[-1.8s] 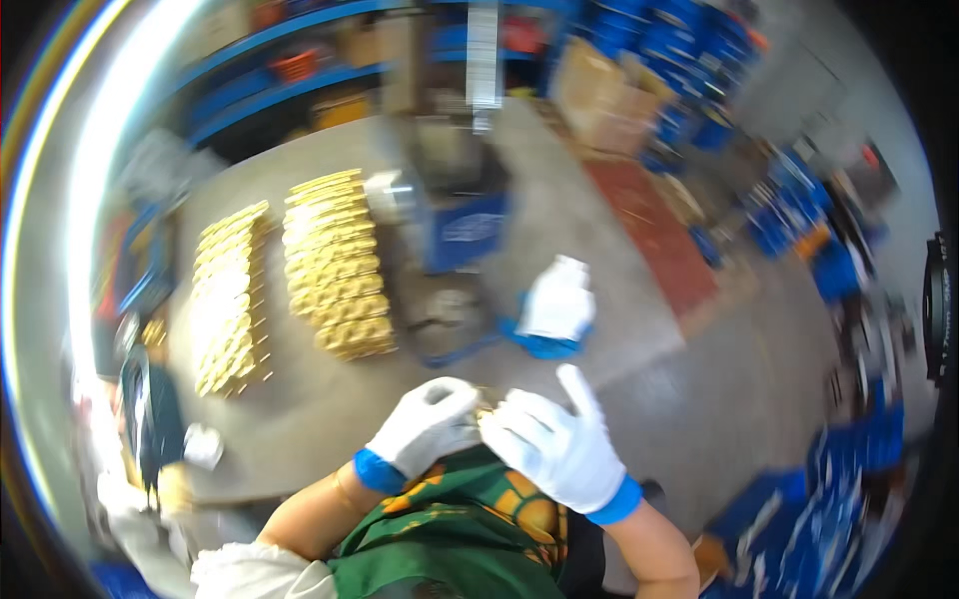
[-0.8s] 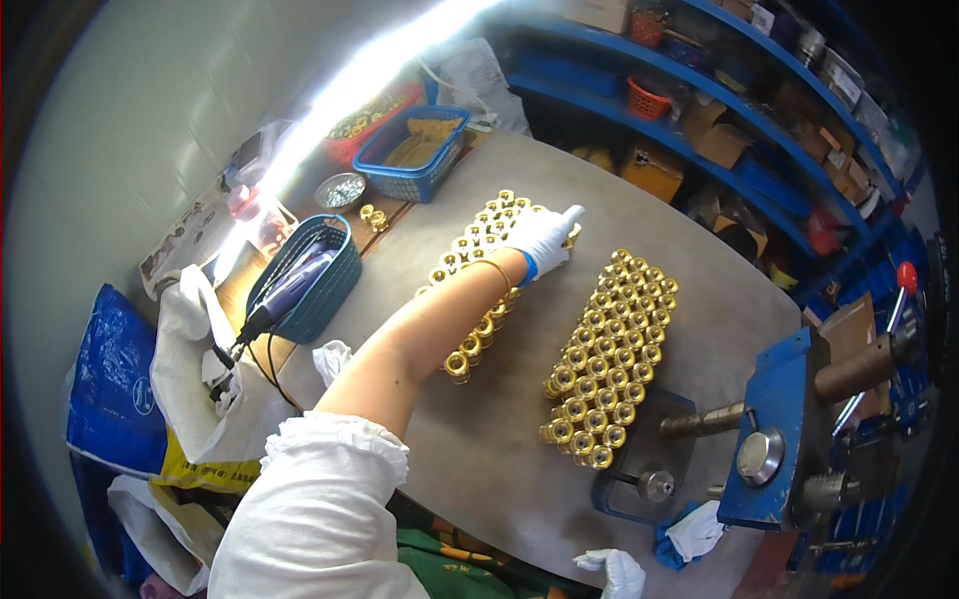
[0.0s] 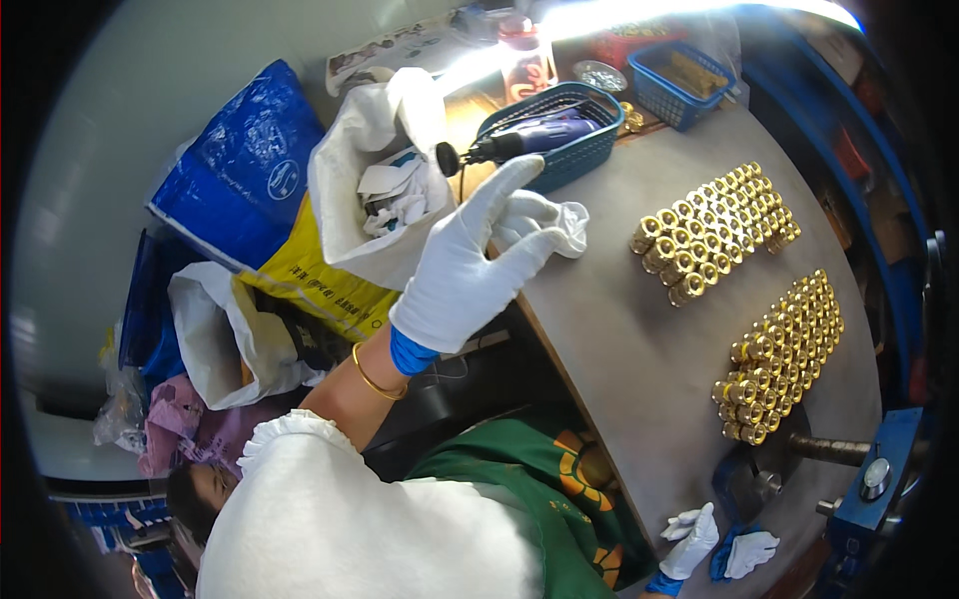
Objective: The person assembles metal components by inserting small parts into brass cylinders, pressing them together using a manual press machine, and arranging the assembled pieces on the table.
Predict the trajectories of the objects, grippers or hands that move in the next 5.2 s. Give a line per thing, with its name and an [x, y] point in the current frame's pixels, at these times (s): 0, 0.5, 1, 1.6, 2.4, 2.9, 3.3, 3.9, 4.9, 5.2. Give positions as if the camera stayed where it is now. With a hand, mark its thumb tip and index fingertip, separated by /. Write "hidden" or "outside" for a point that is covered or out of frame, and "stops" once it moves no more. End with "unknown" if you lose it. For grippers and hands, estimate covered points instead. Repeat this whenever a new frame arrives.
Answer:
brass cylinder: hidden hidden hidden hidden hidden hidden hidden [739, 342] [780, 486] [774, 487]
left hand: [547, 245]/[532, 164] [535, 434]/[547, 403] [540, 441]/[553, 411] [539, 452]/[555, 423] [539, 447]/[548, 429] [543, 452]/[551, 437] [537, 454]/[549, 439] [728, 350]/[753, 299] [772, 486]/[799, 474] [762, 490]/[799, 459]
right hand: [713, 507]/[682, 523] [727, 499]/[697, 515] [743, 482]/[716, 498] [750, 473]/[724, 491] [745, 474]/[724, 490] [738, 479]/[716, 493] [726, 484]/[702, 497] [676, 521]/[654, 527] unknown

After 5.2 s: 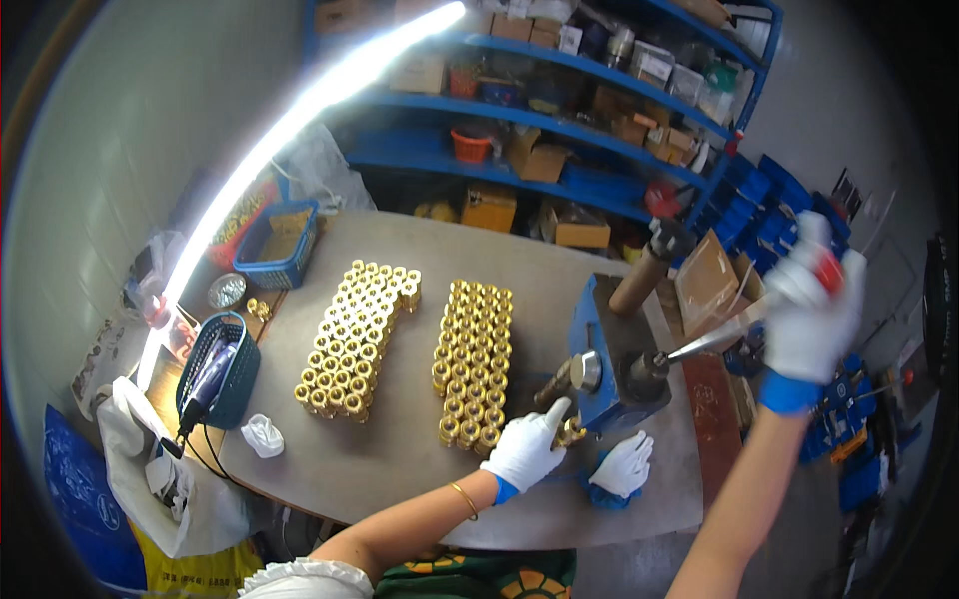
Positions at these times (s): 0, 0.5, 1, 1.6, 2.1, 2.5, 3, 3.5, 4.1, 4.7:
press lever with red knob: [749, 317] [640, 455] [751, 444] [677, 272] stops
brass cylinder: [569, 433] [569, 434] [574, 428] [554, 461] [454, 549] [429, 563] [410, 550] [406, 360] [404, 306] hidden
left hand: [563, 444]/[565, 399] [566, 447]/[564, 408] [575, 441]/[573, 400] [551, 458]/[545, 444] [431, 541]/[439, 525] [401, 551]/[433, 533] [383, 535]/[401, 527] [419, 369]/[406, 327] [403, 307]/[403, 272] [423, 381]/[400, 330]
right hand: [834, 265]/[795, 243] [607, 490]/[612, 500] [782, 472]/[778, 414] [633, 451]/[596, 483] [470, 527]/[460, 538] [450, 581]/[428, 565] [428, 559]/[412, 565] [507, 535]/[494, 540] [545, 525]/[530, 529] [540, 526]/[526, 524]

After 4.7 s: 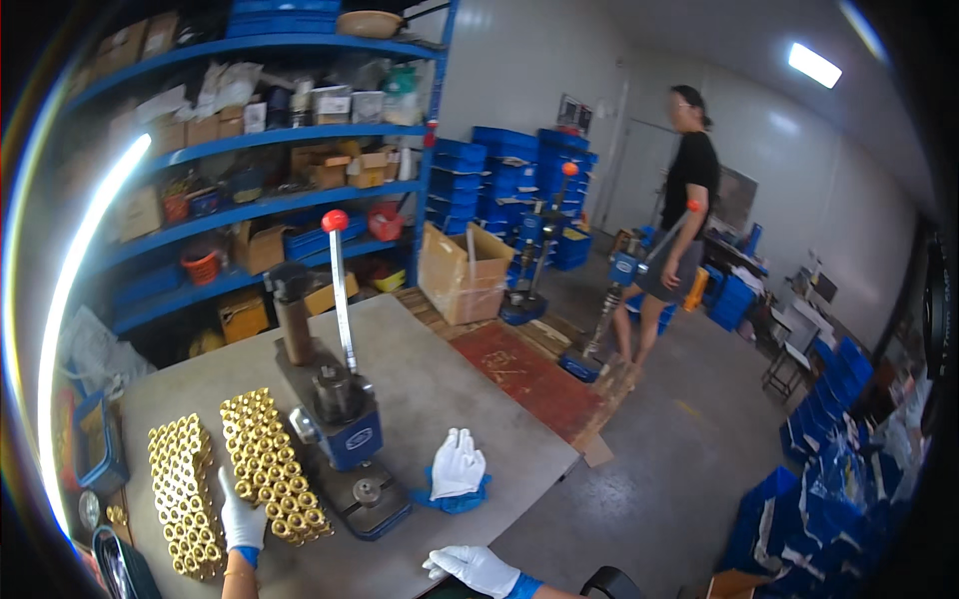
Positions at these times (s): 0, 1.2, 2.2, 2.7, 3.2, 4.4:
press lever with red knob: [342, 299] [342, 299] [442, 458] [404, 291] [350, 288] [350, 288]
brass cylinder: [244, 490] [384, 469] [377, 487] [367, 481] [381, 495] [357, 546]
left hand: [261, 500]/[215, 466] [388, 480]/[364, 454] [387, 490]/[366, 478] [384, 485]/[357, 461] [375, 495]/[362, 484] [348, 542]/[361, 541]
right hand: [433, 559]/[425, 565] [425, 330]/[408, 327] [452, 502]/[464, 504] [485, 222]/[438, 231] [415, 499]/[412, 517] [379, 560]/[355, 560]

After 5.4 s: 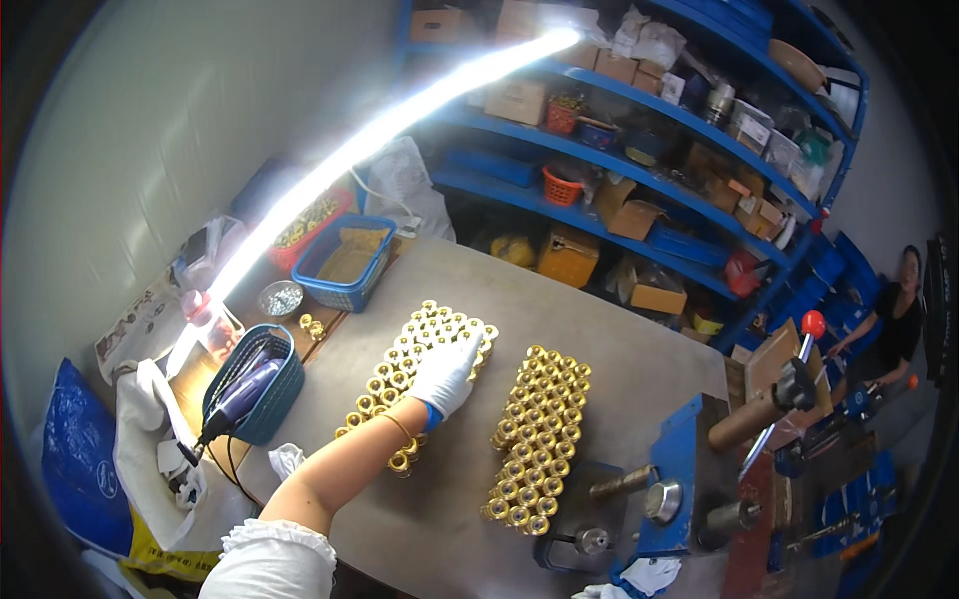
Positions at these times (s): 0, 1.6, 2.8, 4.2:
press lever with red knob: [784, 401] [798, 547] [784, 418] [768, 409]
brass cylinder: hidden [585, 533] [608, 536] [549, 587]
left hand: [470, 377]/[474, 335] [585, 546]/[596, 495] [604, 546]/[610, 518] [536, 571]/[541, 570]
right hand: [604, 592]/[587, 594] [872, 520]/[858, 514] [772, 420]/[756, 398] outside

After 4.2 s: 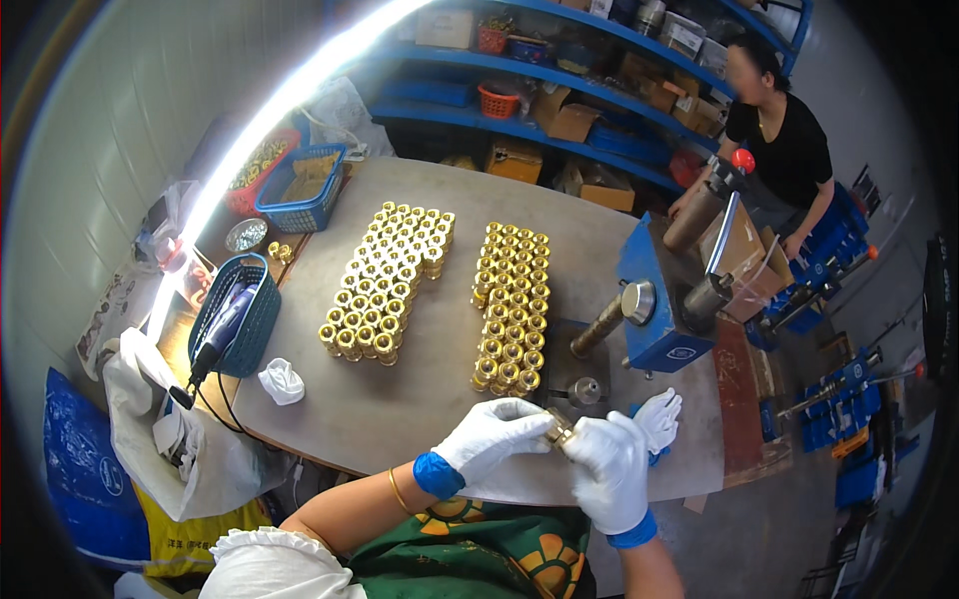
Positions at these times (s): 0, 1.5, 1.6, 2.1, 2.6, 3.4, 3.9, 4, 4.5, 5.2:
press lever with red knob: [725, 225] [725, 225] [725, 225] [725, 225] [725, 225] [644, 432] [799, 297] [750, 222] [723, 225] [723, 225]
brass cylinder: hidden [471, 283] [467, 285] [581, 352] [592, 383] [579, 393] [605, 379] [601, 381] [596, 396] [576, 443]
left hand: [543, 416]/[548, 419] [482, 303]/[465, 255] [480, 306]/[461, 256] [581, 370]/[579, 312] [593, 395]/[599, 363] [586, 409]/[581, 365] [613, 391]/[612, 352] [604, 391]/[611, 355] [581, 388]/[578, 379] [575, 416]/[580, 393]
right hand: [571, 453]/[565, 447] [624, 484]/[605, 485] [624, 489]/[605, 490] [655, 470]/[636, 470] [723, 257]/[690, 253] [612, 460]/[617, 471] [873, 284]/[859, 256] [797, 205]/[755, 189] [623, 413]/[588, 421] [587, 456]/[590, 423]

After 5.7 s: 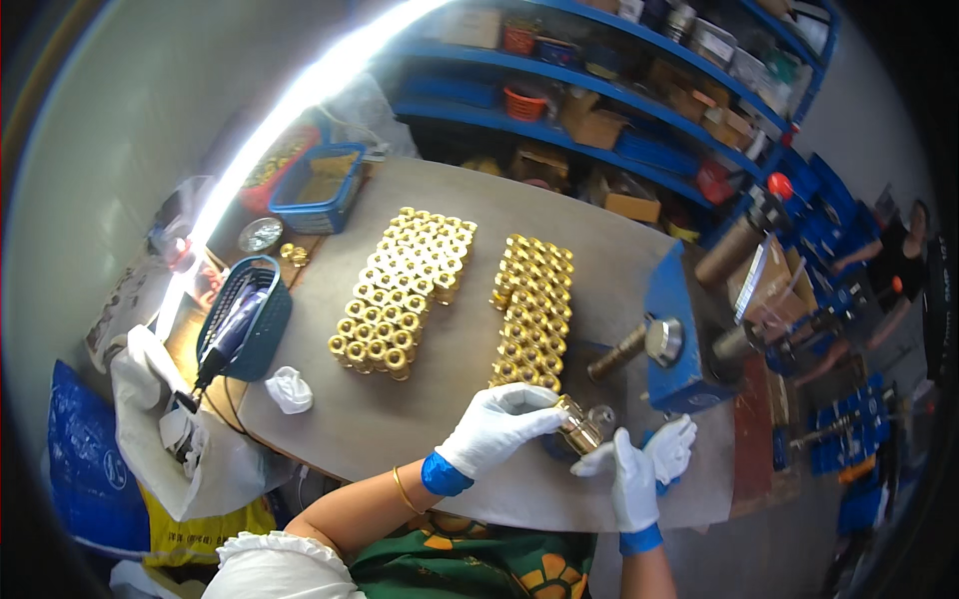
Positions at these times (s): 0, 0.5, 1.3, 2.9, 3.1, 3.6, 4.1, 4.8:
press lever with red knob: [757, 262] [757, 262] [757, 262] [812, 304] [753, 260] stops
brass cylinder: [578, 427] [444, 290] hidden hidden hidden hidden hidden hidden
brass cylinder: hidden hidden [531, 315] [610, 412] [600, 411] [617, 461] [592, 503] [535, 407]
left hand: [557, 413]/[555, 410] [443, 309]/[443, 271] [539, 336]/[534, 279] [615, 423]/[615, 394] [613, 419]/[613, 392] [606, 451]/[608, 438] [605, 482]/[613, 469] [530, 401]/[523, 374]
right hand: [620, 433]/[587, 464] [624, 488]/[606, 494] [705, 467]/[692, 467] [873, 278]/[850, 263] [737, 331]/[718, 312] [632, 477]/[623, 469] [601, 512]/[611, 479] [625, 474]/[598, 489]

